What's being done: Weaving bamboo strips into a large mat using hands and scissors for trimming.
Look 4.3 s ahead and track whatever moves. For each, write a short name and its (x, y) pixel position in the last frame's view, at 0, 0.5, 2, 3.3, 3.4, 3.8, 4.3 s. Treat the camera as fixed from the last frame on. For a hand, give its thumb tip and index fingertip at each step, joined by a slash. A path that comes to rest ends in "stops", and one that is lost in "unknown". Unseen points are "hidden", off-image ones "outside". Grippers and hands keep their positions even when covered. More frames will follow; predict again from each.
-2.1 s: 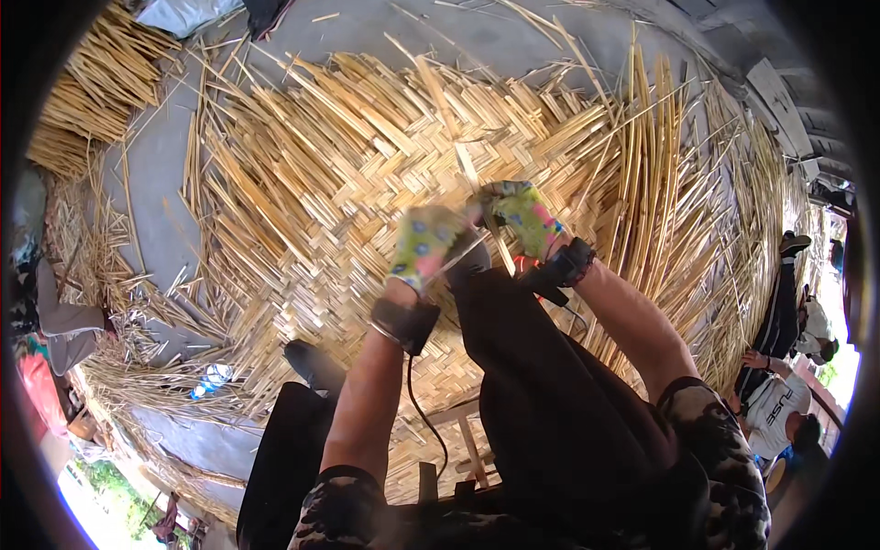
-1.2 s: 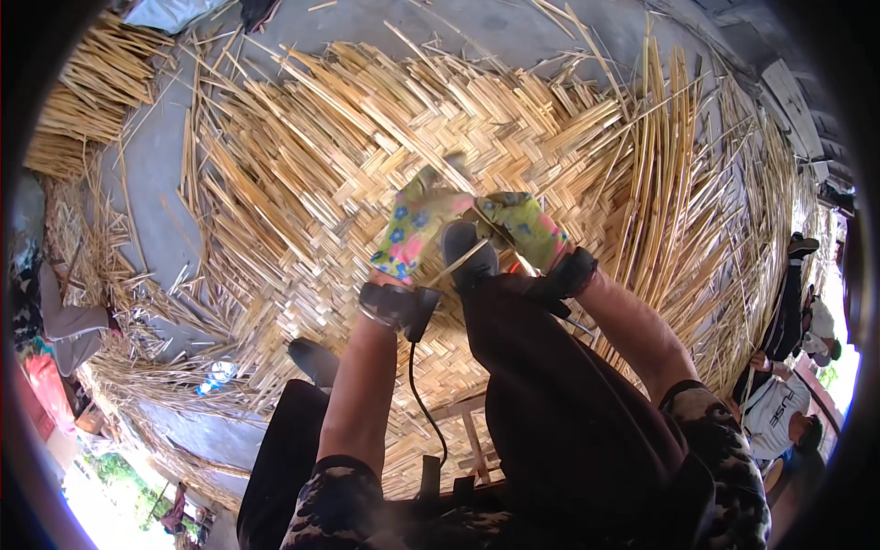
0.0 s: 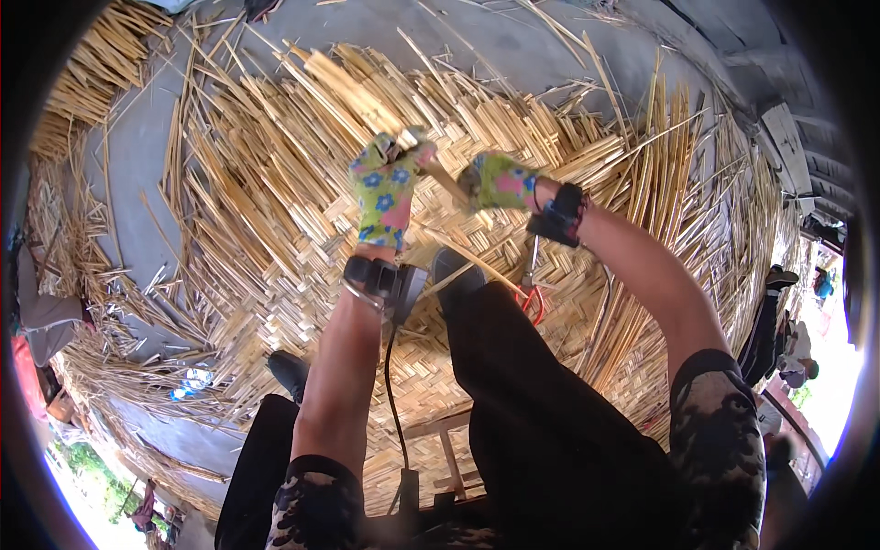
short flat bamboo strip: (392, 126) (433, 65) (386, 57) (389, 54) stops
left hand: (428, 144)/(408, 159) (424, 113)/(413, 91) (431, 90)/(401, 90) (423, 110)/(422, 106) (424, 114)/(423, 107) (392, 166)/(373, 143) (484, 268)/(474, 250)
right hand: (471, 209)/(469, 200) (441, 109)/(448, 104) (453, 119)/(441, 114) (459, 123)/(448, 108) (462, 126)/(450, 110) (467, 145)/(436, 130) (501, 232)/(495, 215)

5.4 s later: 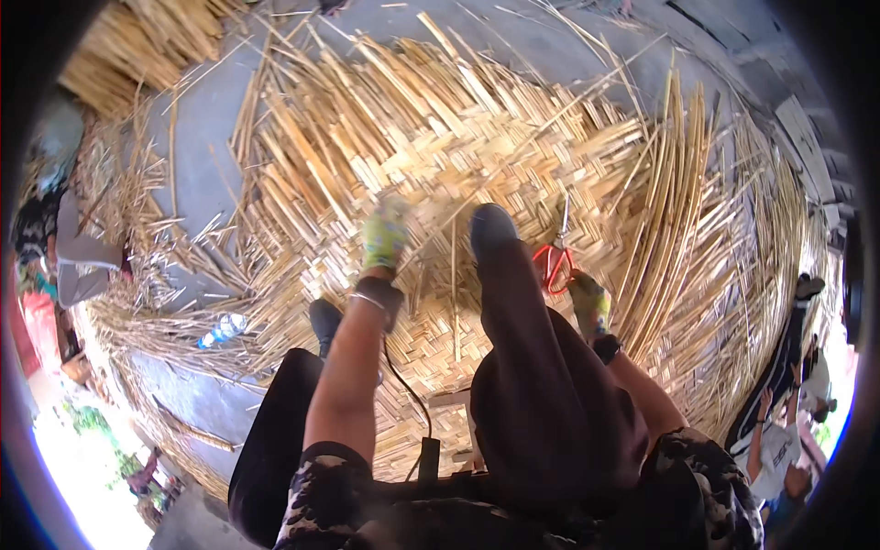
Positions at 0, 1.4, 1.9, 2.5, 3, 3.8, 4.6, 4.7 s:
red-handled scissors: (555, 254) (428, 182) (417, 176) (433, 194) (409, 173) (429, 178) (574, 369) (574, 369)
small bamboo offcut: hidden hidden hidden (341, 147) (340, 123) (305, 111) hidden hidden
left hand: (403, 208)/(404, 206) (372, 166)/(367, 161) (365, 163)/(363, 158) (340, 141)/(337, 139) (348, 155)/(345, 148) (332, 146)/(331, 142) (440, 319)/(441, 322) (444, 312)/(444, 315)
right hand: (571, 278)/(570, 270) (435, 195)/(431, 173) (423, 185)/(417, 176) (441, 207)/(438, 184) (422, 185)/(410, 171) (442, 199)/(445, 192) (595, 310)/(608, 296) (604, 297)/(612, 290)

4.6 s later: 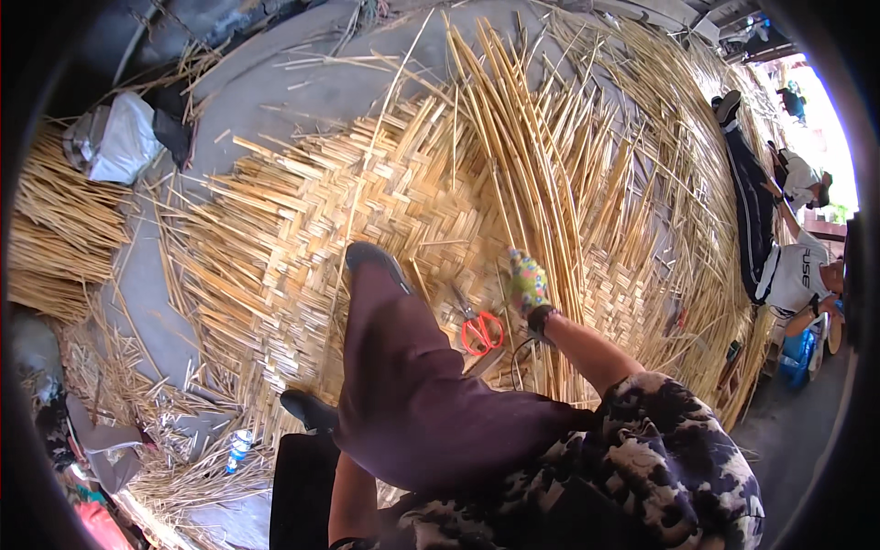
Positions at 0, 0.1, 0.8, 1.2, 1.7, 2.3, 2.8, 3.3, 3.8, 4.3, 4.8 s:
red-handled scissors: (476, 324) (476, 324) (476, 324) (476, 324) (476, 324) (476, 324) (476, 324) (469, 324) (472, 299) (331, 309) (350, 305)
long bamboo strip: hidden hidden (514, 208) (510, 162) (201, 178) (118, 227) (384, 179) (380, 199) (346, 222) (369, 213) (411, 147)
left hand: (371, 354)/(377, 356) (365, 347)/(371, 349) (323, 337)/(328, 335) (293, 321)/(289, 310) unknown
right hand: (502, 271)/(507, 253) (506, 255)/(511, 245) (521, 264)/(523, 264) (532, 237)/(526, 237) (371, 353)/(344, 319) outside (481, 300)/(482, 293) (476, 322)/(481, 306) (461, 278)/(454, 255) (349, 293)/(341, 290) (357, 296)/(363, 292)

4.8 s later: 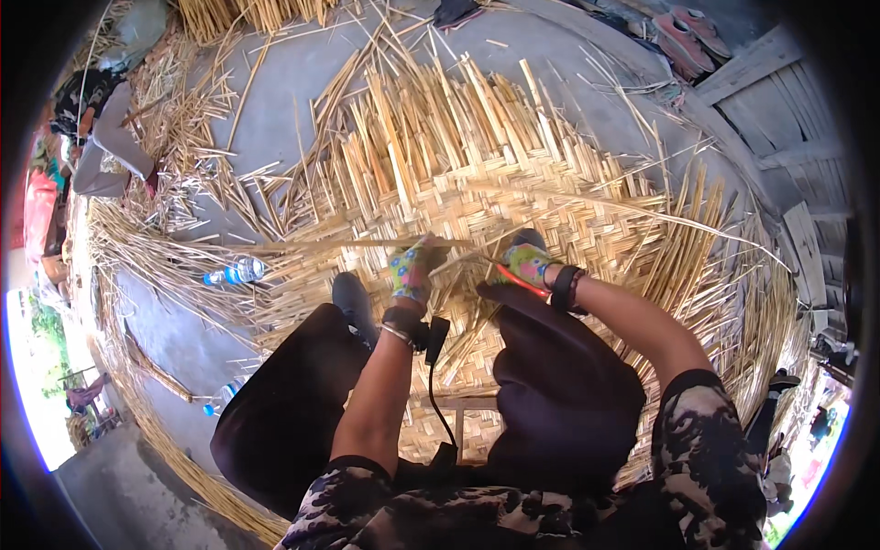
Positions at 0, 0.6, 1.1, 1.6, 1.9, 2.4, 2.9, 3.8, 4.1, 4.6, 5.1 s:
red-handled scissors: (509, 274) (526, 225) stops
short flat bamboo strip: (364, 243) (396, 189) (410, 175) (422, 168) (424, 173) (432, 176) (433, 174) (441, 165) (439, 170) (429, 106) (452, 106)
left hand: (428, 237)/(432, 236) (441, 231)/(441, 222) (438, 218)/(436, 222) (442, 218)/(439, 216) (441, 218)/(438, 219) (448, 216)/(442, 218) (449, 215)/(444, 216) (457, 218)/(449, 214) (452, 217)/(451, 209) (442, 151)/(441, 142) (454, 144)/(445, 135)
right hand: (502, 269)/(505, 269) (471, 251)/(460, 250) (465, 235)/(457, 237) (465, 247)/(467, 246) (466, 253)/(465, 250) (466, 235)/(459, 234) (466, 237)/(461, 235) (468, 240)/(467, 241) (464, 228)/(458, 228) (445, 198)/(453, 189) (436, 188)/(451, 177)

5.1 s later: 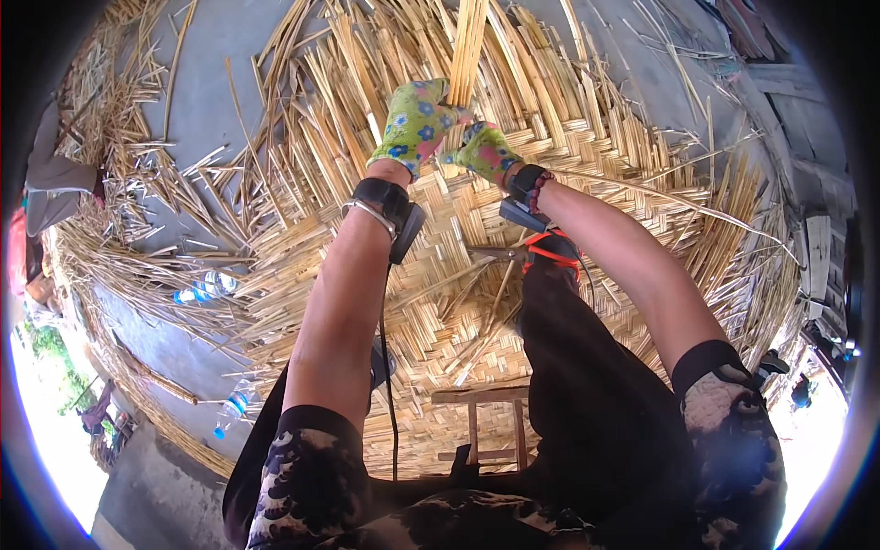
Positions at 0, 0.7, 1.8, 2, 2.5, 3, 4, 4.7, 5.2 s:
red-handled scissors: (533, 252) (533, 252) (533, 252) (531, 248) (614, 296) (596, 268) (612, 266) stops
long bamboo strip: (653, 190) (653, 190) (590, 201) (591, 209) (601, 202) (591, 223) (702, 222) stops
short flat bamboo strip: (466, 62) (402, 78) (431, 95) (431, 95) hidden hidden hidden hidden hidden
left hand: (466, 115)/(450, 98) (437, 124)/(418, 120) (431, 194)/(423, 189) (427, 196)/(421, 193) (415, 175)/(417, 171) (440, 206)/(431, 206) (516, 211)/(514, 196) (497, 214)/(497, 206) (508, 223)/(501, 205)
right hand: (436, 159)/(453, 141) (586, 160)/(579, 142) (565, 224)/(556, 208) (531, 258)/(516, 227) (601, 280)/(600, 257) (583, 268)/(584, 260) (540, 227)/(532, 214) (528, 236)/(517, 223) (526, 243)/(522, 249)

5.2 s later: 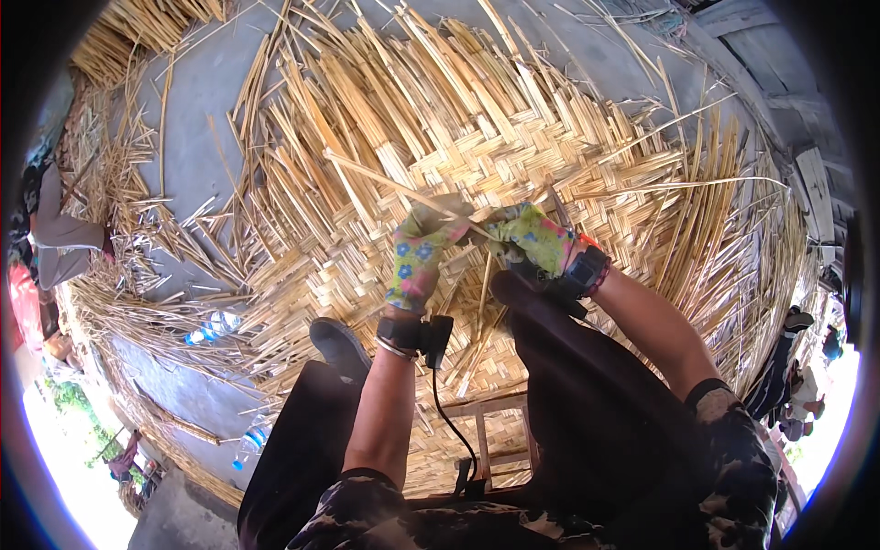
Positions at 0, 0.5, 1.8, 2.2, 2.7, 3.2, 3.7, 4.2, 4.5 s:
short flat bamboo strip: (419, 198) (425, 180) (451, 184) (442, 185) (407, 166) (375, 76) (394, 74) (389, 75) (344, 86)
left hand: (463, 222)/(455, 207) (461, 201)/(454, 193) (461, 197)/(455, 186) (445, 194)/(442, 189) (385, 142)/(384, 136) (408, 131)/(397, 129) (410, 114)/(390, 118) (410, 113)/(392, 114) (384, 131)/(376, 133)
right hand: (493, 242)/(491, 248) (484, 217)/(479, 217) (501, 214)/(486, 216) (499, 204)/(478, 205) (477, 211)/(462, 210) (423, 163)/(424, 147) (413, 154)/(414, 151) (409, 175)/(424, 165) (421, 180)/(422, 174)

